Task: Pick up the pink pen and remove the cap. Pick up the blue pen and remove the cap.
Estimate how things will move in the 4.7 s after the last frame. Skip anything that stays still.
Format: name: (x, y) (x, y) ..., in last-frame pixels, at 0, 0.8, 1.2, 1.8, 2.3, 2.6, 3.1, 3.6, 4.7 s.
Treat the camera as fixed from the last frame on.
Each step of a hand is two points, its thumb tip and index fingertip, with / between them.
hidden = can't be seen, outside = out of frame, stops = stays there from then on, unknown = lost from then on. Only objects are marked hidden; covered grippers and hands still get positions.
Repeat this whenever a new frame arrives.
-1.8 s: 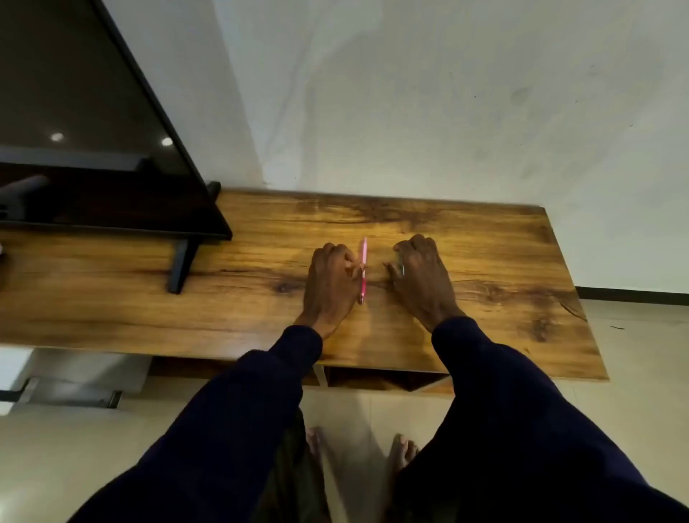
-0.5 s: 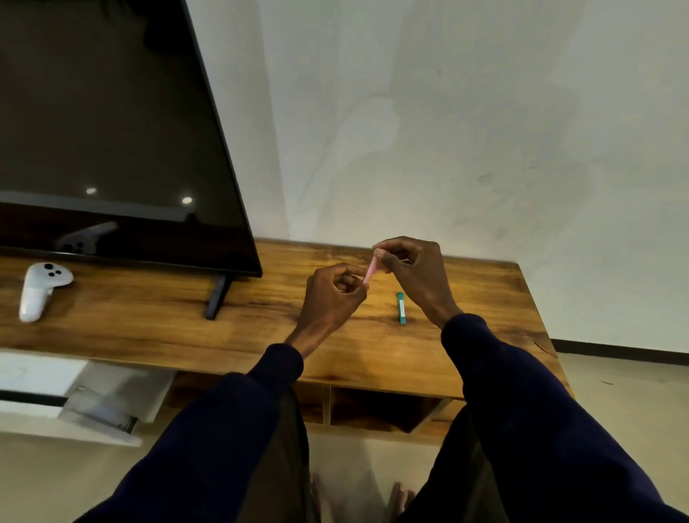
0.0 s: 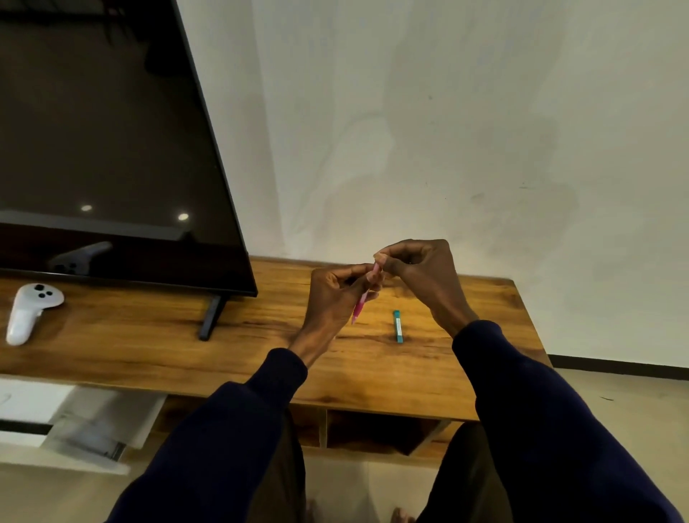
pink mechanical pencil: (364, 294) (361, 295) (362, 297) (360, 300) (361, 291) (360, 292) (358, 294) (348, 304) (333, 333)
tiny pencil eraser plug: hidden hidden (375, 266) (374, 271) (370, 275) hidden hidden hidden (359, 309)
left hand: (376, 274)/(378, 265) (372, 280)/(371, 271) (370, 285)/(370, 276) (370, 291)/(369, 274) (368, 287)/(366, 273) (367, 289)/(368, 274) (365, 287)/(366, 275) (356, 290)/(354, 279) (343, 315)/(338, 310)
right hand: (378, 257)/(378, 255) (377, 262)/(377, 263) (383, 264)/(380, 263) (380, 273)/(376, 270) (375, 274)/(373, 275) (374, 274)/(371, 275) (374, 270)/(370, 274) (381, 251)/(379, 252) (360, 308)/(361, 307)

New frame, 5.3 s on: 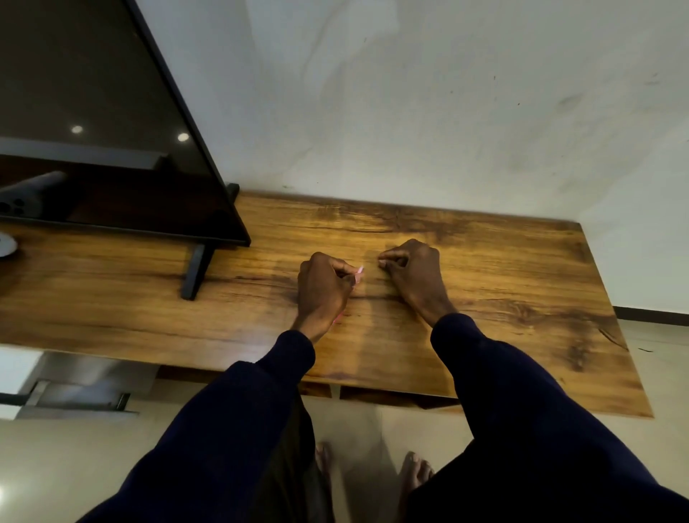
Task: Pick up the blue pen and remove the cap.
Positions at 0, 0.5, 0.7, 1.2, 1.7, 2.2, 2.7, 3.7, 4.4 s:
pink mechanical pencil: (354, 285) (351, 292) (352, 291) (357, 282) (362, 283) (365, 301) (374, 296) (378, 313) (378, 313)
teal lead refill tube: (433, 291) (433, 291) (433, 291) (433, 291) (416, 283) (412, 290) (423, 289) (413, 281) (401, 282)
small teal tube cap: (432, 272) (432, 272) (432, 272) (432, 272) (414, 273) (412, 267) (425, 265) (416, 256) (407, 259)
left hand: (363, 273)/(359, 272) (363, 277)/(354, 272) (360, 284)/(352, 274) (363, 279)/(354, 273) (366, 280)/(359, 276) (373, 276)/(363, 275) (380, 305)/(376, 290) (405, 281)/(399, 265) (398, 278)/(392, 265)
right hand: (386, 260)/(384, 255) (396, 264)/(390, 262) (398, 263)/(386, 263) (437, 265)/(430, 258) (416, 282)/(419, 270) (408, 278)/(413, 267) (414, 275)/(422, 259) (412, 255)/(411, 250) (410, 246)/(410, 244)

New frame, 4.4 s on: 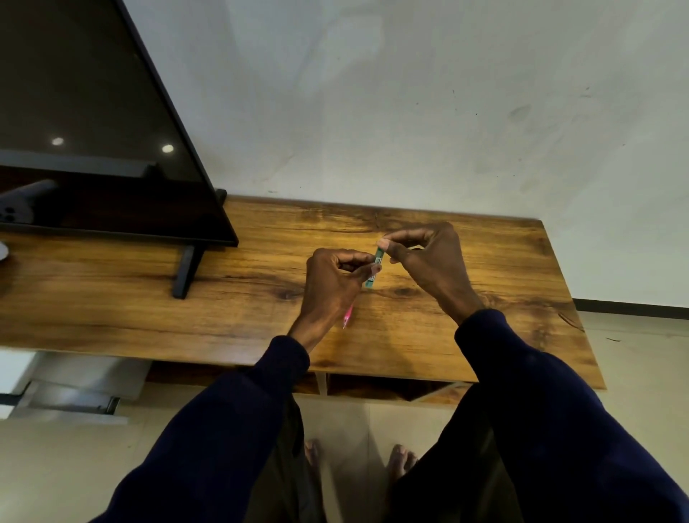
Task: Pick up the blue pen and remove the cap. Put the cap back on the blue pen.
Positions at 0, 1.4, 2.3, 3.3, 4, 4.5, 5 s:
pink mechanical pencil: (352, 300) (352, 300) (352, 300) (352, 300) (352, 300) (357, 289) (360, 280)
teal lead refill tube: (375, 270) (377, 271) (380, 235) (370, 255) (395, 299) stops
small teal tube cap: (380, 250) hidden (403, 277) stops
thin pencil lead: hidden hidden hidden (398, 249) (408, 254) (413, 252) (404, 250)
left hand: (375, 270)/(369, 259) (375, 273)/(371, 261) (372, 233)/(384, 226) (365, 259)/(361, 251) (403, 298)/(392, 285) (385, 283)/(381, 279) (368, 282)/(357, 283)
right hand: (384, 240)/(385, 239) (392, 275)/(385, 262) (397, 260)/(377, 246) (402, 257)/(400, 257) (411, 263)/(412, 258) (408, 263)/(410, 259) (398, 261)/(401, 258)

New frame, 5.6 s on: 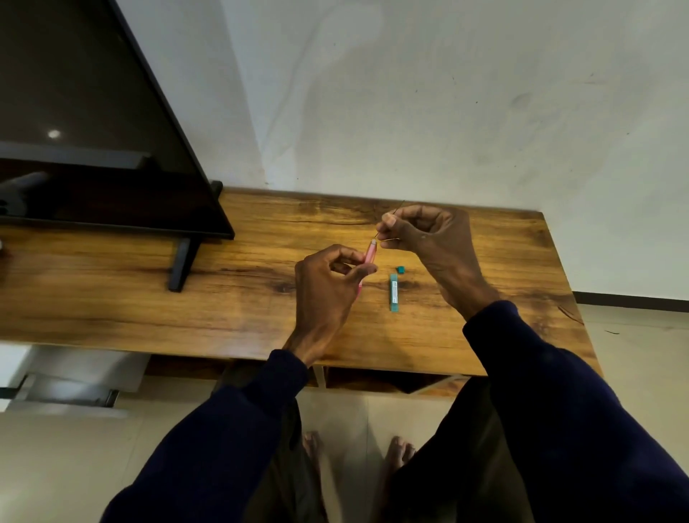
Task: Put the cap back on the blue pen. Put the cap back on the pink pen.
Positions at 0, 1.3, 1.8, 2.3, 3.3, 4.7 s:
pink mechanical pencil: (365, 267) (361, 258) (340, 282) (343, 285) (344, 287) hidden
teal lead refill tube: (394, 292) (394, 292) (394, 292) (394, 292) (391, 290) (379, 265)
small teal tube cap: (401, 270) (401, 270) hidden hidden (393, 271) (391, 252)
left hand: (375, 266)/(364, 256) (369, 262)/(360, 251) (350, 271)/(344, 268) (354, 277)/(346, 270) (410, 292)/(386, 287) (379, 270)/(374, 259)
right hand: (391, 218)/(387, 219) (376, 232)/(373, 226) (396, 255)/(393, 249) (403, 265)/(396, 258) (409, 271)/(400, 266) (397, 250)/(397, 246)

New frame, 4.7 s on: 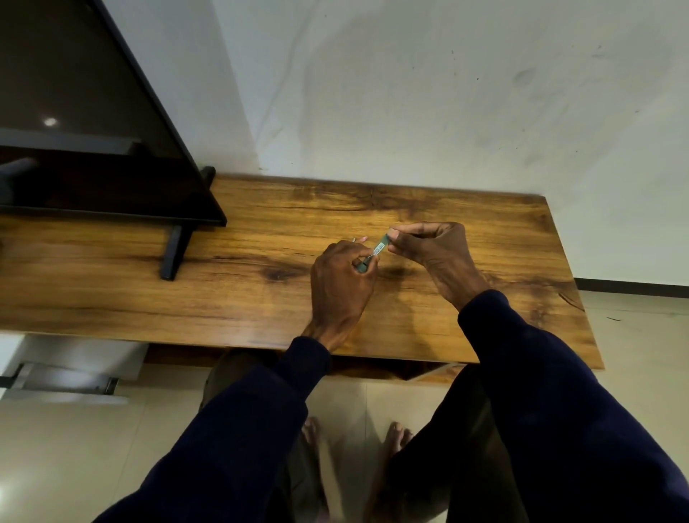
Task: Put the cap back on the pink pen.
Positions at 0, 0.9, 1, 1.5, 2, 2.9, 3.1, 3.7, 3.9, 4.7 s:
pink mechanical pencil: hidden (343, 267) (343, 267) (339, 264) (339, 258) (371, 252) (374, 249) (372, 246) stops
teal lead refill tube: (375, 252) (411, 266) (412, 268) hidden hidden (411, 269) stops
small teal tube cap: (386, 239) (407, 248) (407, 249) hidden hidden (407, 251) stops
tiny pencil eraser plug: (354, 239) (354, 239) (354, 239) (354, 239) (355, 238) (388, 229) (390, 226) (387, 225) (386, 223) (387, 220)
left hand: (374, 257)/(370, 246) (350, 267)/(342, 261) (354, 268)/(343, 262) (346, 265)/(339, 259) (344, 259)/(340, 253) (375, 255)/(371, 239) (376, 254)/(372, 236) (372, 250)/(368, 234) stops
right hand: (393, 237)/(393, 233) (417, 249)/(407, 245) (416, 249)/(408, 245) (360, 238)/(355, 231) (360, 238)/(361, 238) (397, 222)/(393, 227) (398, 222)/(392, 224) (396, 219)/(387, 219) stops

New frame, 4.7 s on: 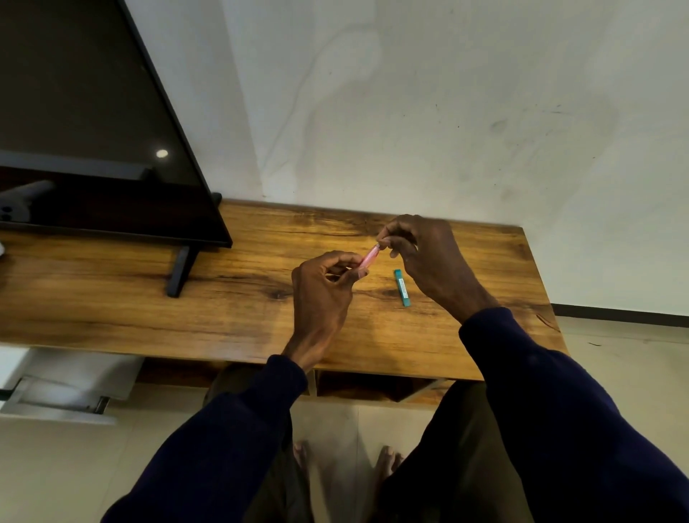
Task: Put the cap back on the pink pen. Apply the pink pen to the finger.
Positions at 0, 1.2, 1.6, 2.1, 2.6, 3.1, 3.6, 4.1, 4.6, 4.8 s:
pink mechanical pencil: (365, 263) (358, 265) (328, 266) (324, 270) (349, 266) (368, 259) (369, 261) (367, 260) (369, 258) (372, 252)
translucent pink pencil cap: hidden hidden hidden (359, 263) (378, 239) (392, 238) (385, 238) (381, 242) (383, 240) (383, 233)
tiny pencil eraser plug: (380, 244) (371, 249) (337, 247) (334, 251) (360, 247) (381, 239) (382, 242) hidden hidden hidden
left hand: (365, 268)/(362, 253) (359, 270)/(354, 256) (332, 271)/(328, 260) (325, 275)/(322, 267) (346, 272)/(343, 261) (366, 267)/(362, 252) (367, 268)/(363, 252) (366, 268)/(362, 253) (368, 266)/(364, 248) (371, 262)/(366, 245)
right hand: (387, 240)/(379, 241) (374, 245)/(371, 245) (372, 242)/(368, 240) (363, 263)/(357, 263) (383, 242)/(377, 237) (397, 240)/(394, 236) (393, 237)/(383, 234) (387, 239)/(377, 237) (385, 236)/(379, 231) (387, 228)/(380, 220)

